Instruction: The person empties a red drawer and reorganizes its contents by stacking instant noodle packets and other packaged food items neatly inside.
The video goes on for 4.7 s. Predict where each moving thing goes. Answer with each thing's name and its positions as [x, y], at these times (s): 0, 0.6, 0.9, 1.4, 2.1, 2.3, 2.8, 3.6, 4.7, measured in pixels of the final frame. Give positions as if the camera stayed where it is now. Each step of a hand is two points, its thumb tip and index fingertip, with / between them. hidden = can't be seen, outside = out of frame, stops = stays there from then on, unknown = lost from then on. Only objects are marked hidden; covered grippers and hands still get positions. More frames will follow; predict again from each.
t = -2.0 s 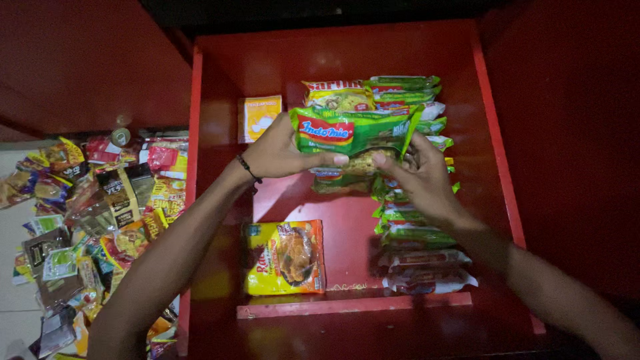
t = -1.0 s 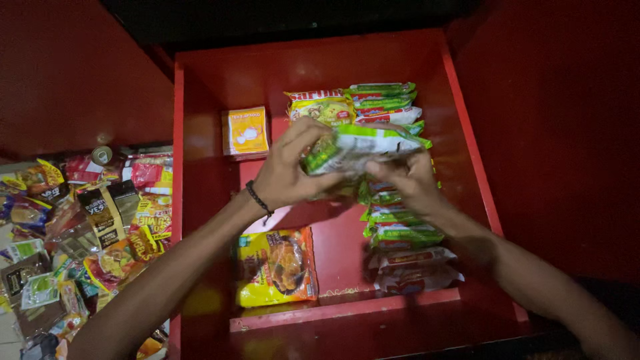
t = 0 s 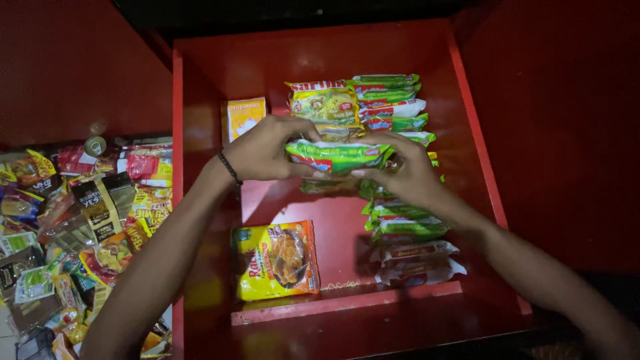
green Indomie noodle packet: [338, 158] [340, 190] [338, 194] [342, 195] [344, 195] [345, 193] [339, 194] stops
left hand: [319, 179]/[317, 145] [320, 203]/[316, 186] [315, 195]/[317, 185] [315, 199]/[327, 155] [326, 206]/[333, 137] [330, 212]/[341, 140] [331, 218]/[349, 146] [293, 173]/[297, 134] [326, 162]/[338, 141]
right hand: [357, 173]/[359, 142] [362, 198]/[351, 178] [360, 198]/[357, 177] [342, 253]/[334, 225] [341, 246]/[332, 218] [339, 247]/[330, 217] [340, 249]/[333, 226] [335, 242]/[328, 219] [336, 240]/[328, 220]

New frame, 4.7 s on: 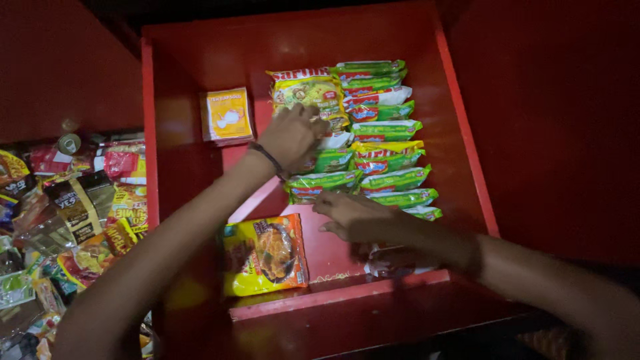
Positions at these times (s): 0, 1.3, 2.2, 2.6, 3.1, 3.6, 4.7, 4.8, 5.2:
green Indomie noodle packet: [323, 185] [323, 185] [326, 183] [330, 183] [296, 192] stops
orange and yellow Nugel's sachet: [95, 254] [95, 254] [95, 254] [95, 254] [95, 254] [95, 254] [95, 254] [108, 269] [72, 301]
yellow sachet with red lettering: [130, 206] [130, 206] [130, 206] [130, 206] [130, 206] [130, 206] [120, 225] [126, 221] [81, 241]
black and gold sachet strip: [80, 203] [80, 203] [80, 203] [80, 203] [80, 203] [80, 203] [80, 203] [80, 203] [44, 272]
left hand: [310, 152]/[322, 129] [298, 133]/[293, 117] [298, 208]/[294, 188] [296, 198]/[291, 180] [62, 226]/[48, 190] [87, 260]/[74, 261] [163, 239]/[147, 211] [177, 244]/[173, 212] [128, 244]/[114, 227]
right hand: [323, 232]/[314, 211] [332, 237]/[323, 212] [329, 231]/[321, 209] [327, 221]/[323, 210] [273, 217]/[235, 196] [59, 192]/[28, 179] [86, 179]/[79, 165] [82, 181]/[79, 164] [81, 180]/[74, 165]

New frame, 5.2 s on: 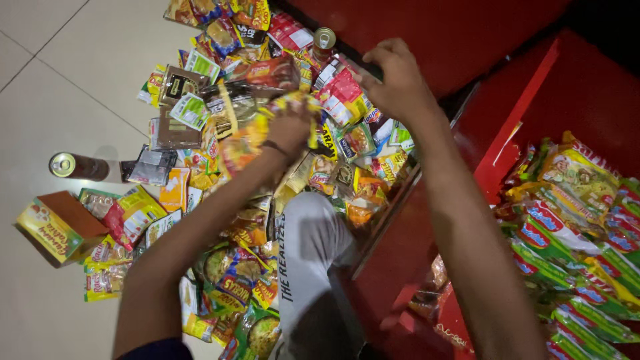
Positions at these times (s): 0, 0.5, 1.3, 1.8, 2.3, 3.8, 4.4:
green Indomie noodle packet: [254, 334] [254, 334] [254, 334] [254, 334] [254, 334] [254, 334] [254, 288]
orange and yellow Nugel's sachet: [242, 150] [194, 130] stops
yellow sachet with red lettering: [290, 113] [264, 125] stops
black and gold sachet strip: [245, 112] [228, 135] stops
left hand: [305, 138]/[307, 114] [326, 147]/[324, 129] [396, 216]/[415, 197] [391, 188]/[405, 161] [370, 147]/[370, 140] [190, 301]/[160, 296] [269, 264]/[229, 258]
right hand: [362, 78]/[368, 59] [358, 75]/[363, 57] [353, 80]/[359, 59] [351, 87]/[358, 65] [350, 84]/[357, 60] [351, 97]/[356, 78] [352, 96]/[357, 79]

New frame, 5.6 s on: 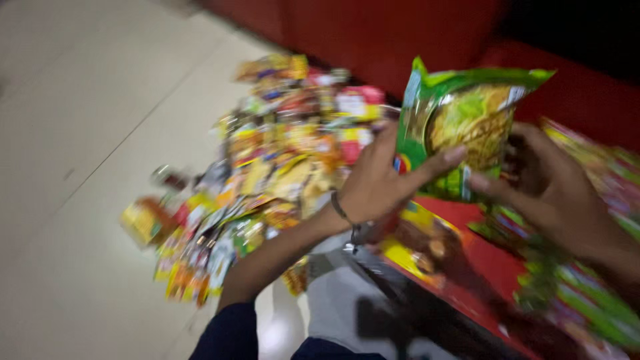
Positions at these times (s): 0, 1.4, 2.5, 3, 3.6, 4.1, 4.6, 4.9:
green Indomie noodle packet: [463, 130] outside outside outside outside outside outside outside
left hand: [453, 165]/[441, 137] outside/[632, 154] outside outside outside outside outside outside
right hand: [480, 186]/[483, 132] outside outside outside outside outside outside outside

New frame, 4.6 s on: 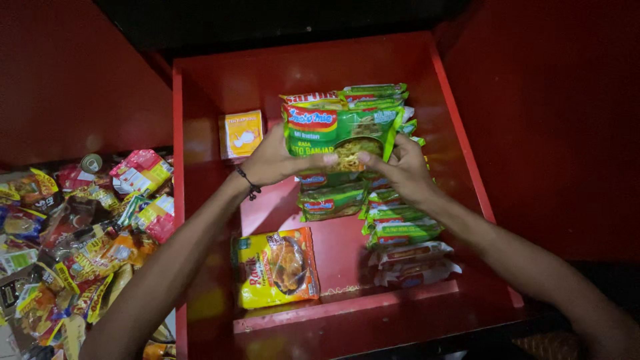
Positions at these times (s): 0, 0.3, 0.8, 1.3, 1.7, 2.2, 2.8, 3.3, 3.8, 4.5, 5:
green Indomie noodle packet: [340, 138] [335, 120] [350, 146] [344, 147] [346, 156] [333, 162] [337, 150] [346, 137] [342, 133] [345, 140] [336, 162]
left hand: [330, 162]/[333, 132] [329, 148]/[325, 117] [341, 163]/[330, 123] [334, 167]/[348, 150] [327, 156]/[317, 121] [318, 170]/[308, 142] [320, 172]/[318, 135] [311, 137]/[297, 151] [289, 112]/[292, 141] [328, 165]/[314, 135] [318, 184]/[310, 147]
right hand: [364, 156]/[364, 142] [384, 137]/[371, 131] [366, 164]/[368, 136] [382, 145]/[366, 132] [365, 159]/[370, 132] [362, 160]/[363, 141] [375, 149]/[375, 131] [365, 153]/[363, 141] [374, 146]/[360, 139] [395, 133]/[374, 132] [359, 170]/[360, 148]

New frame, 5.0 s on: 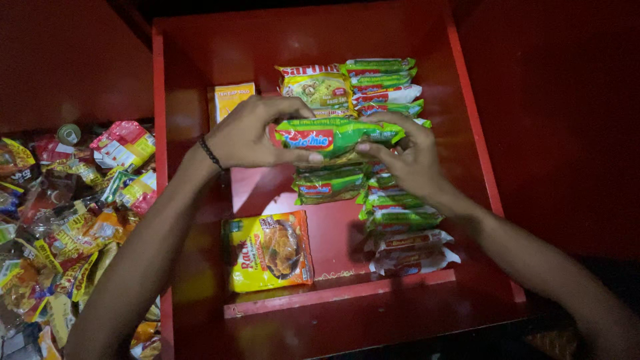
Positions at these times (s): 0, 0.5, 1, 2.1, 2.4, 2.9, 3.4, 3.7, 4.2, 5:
green Indomie noodle packet: [338, 139] [337, 207] stops
left hand: [318, 163]/[309, 121] [309, 223]/[316, 200] [311, 199]/[312, 195] [287, 218]/[284, 167] [298, 225]/[298, 179] [284, 216]/[290, 176] [294, 200]/[285, 153] [288, 146]/[286, 114] [290, 165]/[287, 126] [276, 100]/[278, 68]
right hand: [363, 149]/[365, 124] [348, 225]/[351, 199] [352, 222]/[338, 216] [340, 259]/[327, 236] [342, 260]/[327, 238] [343, 261]/[328, 239] [343, 263]/[327, 241] [348, 258]/[334, 237] [345, 258]/[324, 234] [333, 237]/[325, 230]

